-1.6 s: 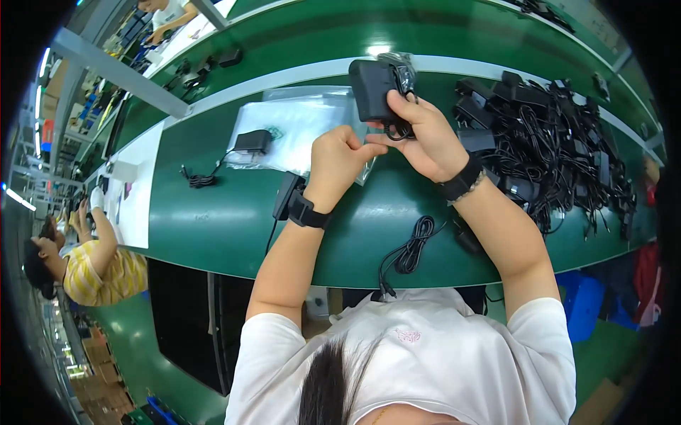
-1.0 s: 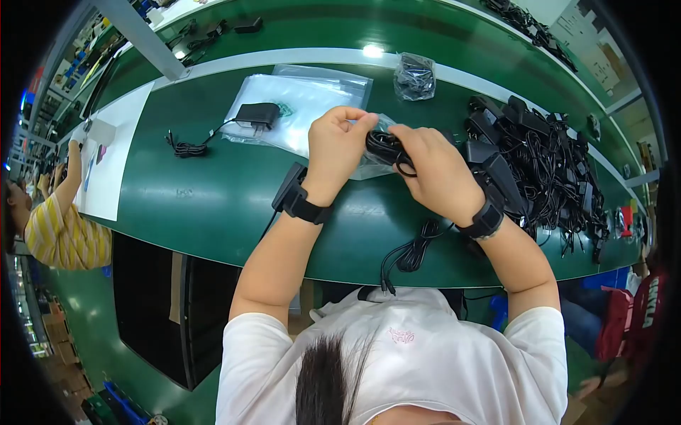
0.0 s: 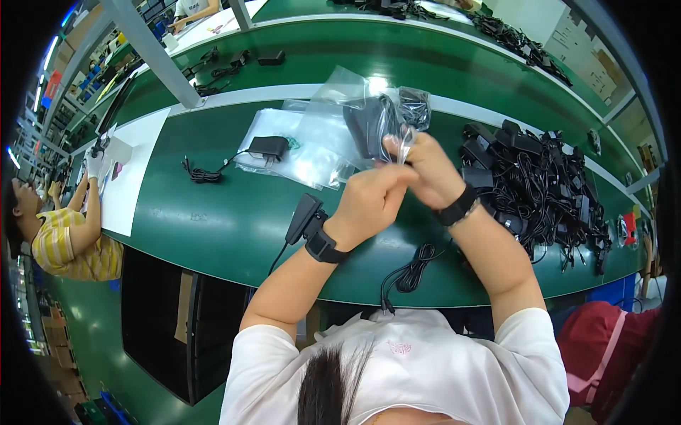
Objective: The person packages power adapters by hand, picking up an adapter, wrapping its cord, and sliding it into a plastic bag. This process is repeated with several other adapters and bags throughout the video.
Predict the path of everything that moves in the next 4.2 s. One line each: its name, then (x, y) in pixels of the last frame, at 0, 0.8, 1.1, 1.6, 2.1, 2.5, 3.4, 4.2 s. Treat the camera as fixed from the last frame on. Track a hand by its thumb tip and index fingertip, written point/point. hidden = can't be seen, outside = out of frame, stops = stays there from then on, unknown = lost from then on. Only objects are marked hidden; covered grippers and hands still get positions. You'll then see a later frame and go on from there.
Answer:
black power adapter with cord: (375, 127) (363, 156) (357, 150) (355, 152) (337, 145) (323, 141) (320, 148) (368, 162)
clear plastic bag: (364, 115) (365, 158) (368, 155) (370, 159) (356, 141) (348, 123) (348, 127) (372, 158)
left hand: (402, 179)/(406, 176) (353, 132)/(358, 124) (367, 146)/(355, 137) (374, 158)/(374, 145) (357, 147)/(351, 132) (336, 141)/(329, 126) (328, 145)/(330, 127) (370, 150)/(373, 139)
right hand: (386, 139)/(378, 133) (372, 164)/(374, 135) (372, 159)/(379, 138) (372, 173)/(372, 137) (403, 131)/(397, 134) (388, 146)/(370, 133) (402, 145)/(380, 125) (394, 149)/(395, 145)

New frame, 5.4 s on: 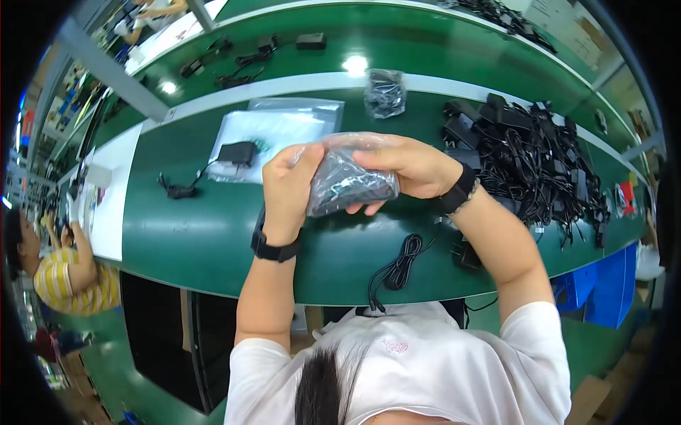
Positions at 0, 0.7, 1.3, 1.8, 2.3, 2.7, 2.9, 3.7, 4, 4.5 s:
black power adapter with cord: (349, 183) (419, 98) (425, 98) stops
clear plastic bag: (349, 176) (419, 95) (425, 98) stops
black power adapter with cord: (416, 158) (416, 158) (368, 157) (261, 144) (331, 174) (334, 173) (330, 175) (309, 163) (293, 187) (324, 193)
left hand: (315, 144)/(323, 146) (297, 144)/(295, 138) (367, 168)/(361, 152) (240, 139)/(261, 122) (338, 157)/(335, 141) (339, 155)/(338, 141) (335, 156)/(332, 142) (313, 161)/(302, 135) (309, 180)/(275, 150) (338, 198)/(328, 158)
right hand: (357, 160)/(331, 148) (419, 110)/(410, 75) (379, 177)/(369, 140) (341, 208)/(329, 172) (375, 133)/(353, 112) (364, 137)/(341, 108) (364, 146)/(339, 112) (314, 176)/(305, 121) (342, 162)/(325, 190) (338, 164)/(333, 175)

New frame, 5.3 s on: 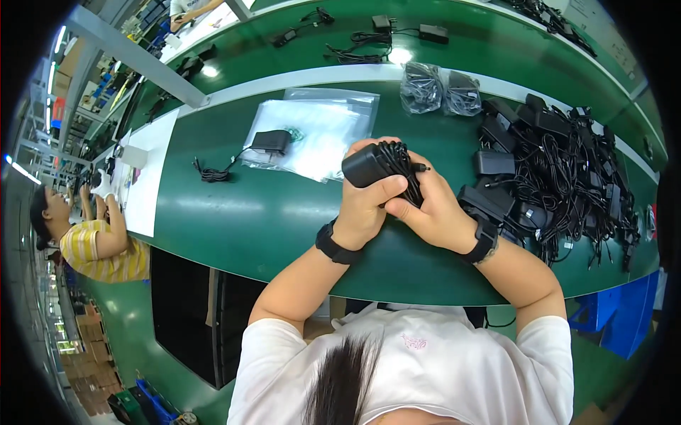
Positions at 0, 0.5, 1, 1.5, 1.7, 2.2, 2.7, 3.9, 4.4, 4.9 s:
black power adapter with cord: (378, 167) (428, 101) (427, 112) (401, 114) (418, 116) (427, 102) (437, 110) (372, 116) (342, 134) (344, 117)
clear plastic bag: (314, 136) (323, 130) (315, 130) (298, 134) (313, 119) (388, 136) (386, 149) (334, 97) (323, 125) (336, 126)
left hand: (401, 178)/(379, 143) (342, 142)/(325, 133) (308, 136)/(298, 145) (281, 132)/(278, 144) (297, 109)/(282, 134) (405, 168)/(374, 168) (412, 167)/(388, 164) (385, 151)/(378, 151) (395, 161)/(386, 158) (371, 140)/(331, 127)
right hand: (391, 196)/(393, 154) (441, 116)/(432, 114) (431, 127)/(426, 124) (406, 129)/(413, 116) (422, 128)/(422, 119) (445, 111)/(429, 116) (439, 122)/(435, 119) (390, 125)/(387, 124) (362, 149)/(361, 101) (360, 139)/(362, 92)

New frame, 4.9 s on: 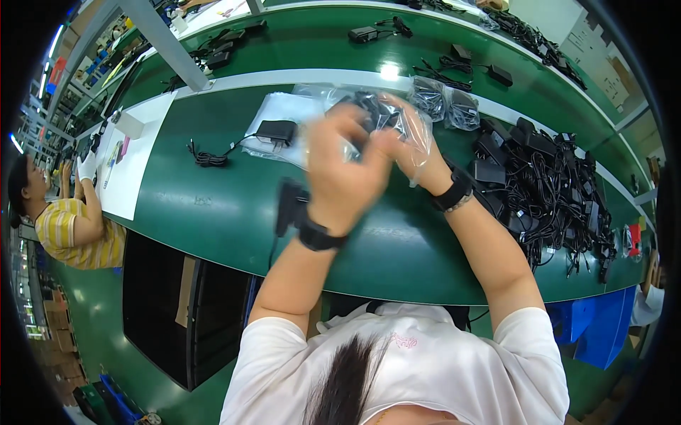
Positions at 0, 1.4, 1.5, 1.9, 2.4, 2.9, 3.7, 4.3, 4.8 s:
black power adapter with cord: (364, 115) (358, 131) (349, 126) (334, 124) (335, 127) (398, 135) (394, 163) (391, 77) (395, 92)
clear plastic bag: (367, 119) (370, 136) (365, 132) (357, 119) (369, 110) (407, 134) (398, 161) (389, 75) (395, 93)
black power adapter with cord: (460, 54) (460, 54) (460, 54) (460, 54) (460, 54) (460, 54) (460, 54) (460, 54) (514, 73)
left hand: (392, 138)/(359, 120) (382, 150)/(377, 128) (371, 141)/(367, 122) (359, 132)/(352, 112) (356, 134)/(359, 119) (389, 145)/(359, 112) (378, 138)/(377, 135) (329, 117)/(311, 105) (333, 129)/(326, 124)
right hand: (377, 137)/(384, 95) (392, 128)/(385, 107) (397, 123)/(392, 99) (398, 132)/(415, 83) (426, 126)/(407, 113) (412, 130)/(405, 125) (414, 160)/(405, 135) (382, 94)/(376, 82) (503, 72)/(509, 60)

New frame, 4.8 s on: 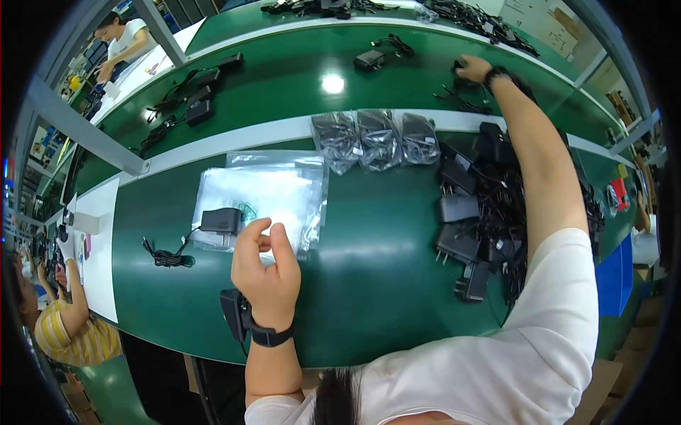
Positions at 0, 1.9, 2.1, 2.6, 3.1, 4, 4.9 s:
black power adapter with cord: (461, 72) (485, 324) (346, 408) hidden (457, 322) (405, 325) (383, 312)
left hand: (273, 230)/(264, 226) (399, 249)/(443, 196) (198, 257)/(254, 161) (261, 197)/(243, 166) (393, 246)/(368, 209) (398, 273)/(371, 262) (396, 262)/(385, 238)
right hand: (448, 71)/(451, 56) (470, 331)/(457, 261) (419, 326)/(387, 277) (427, 221)/(411, 214) (401, 234)/(385, 204) (399, 234)/(374, 260) (416, 254)/(394, 219)

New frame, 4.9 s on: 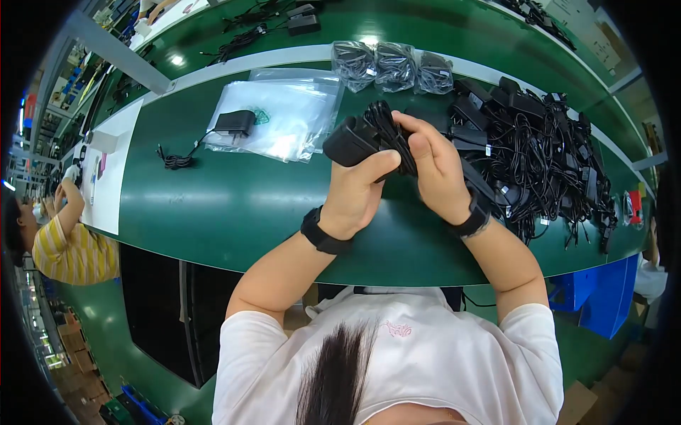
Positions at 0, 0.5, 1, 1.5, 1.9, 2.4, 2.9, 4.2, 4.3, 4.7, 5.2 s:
black power adapter with cord: (360, 143) (374, 142) (393, 149) (422, 109) (418, 110) (420, 97) (364, 168) (382, 111) (373, 96) (361, 96) (381, 93)
clear plastic bag: (279, 119) (279, 119) (279, 119) (278, 111) (297, 113) (376, 131) (335, 127) (368, 77) (362, 65) (362, 82) (357, 59)
left hand: (394, 154)/(387, 129) (407, 166)/(395, 127) (404, 188)/(395, 115) (299, 125)/(289, 127) (300, 111)/(275, 125) (381, 146)/(348, 152) (357, 127)/(357, 129) (388, 130)/(385, 125) (392, 127)/(390, 121) (422, 145)/(419, 134) (382, 141)/(374, 136)
right hand: (414, 143)/(399, 117) (401, 159)/(393, 121) (397, 173)/(408, 117) (424, 115)/(433, 93) (428, 111)/(422, 103) (431, 101)/(424, 89) (380, 182)/(371, 146) (385, 113)/(379, 112) (384, 104)/(379, 100) (375, 118)/(395, 58) (396, 104)/(378, 84)

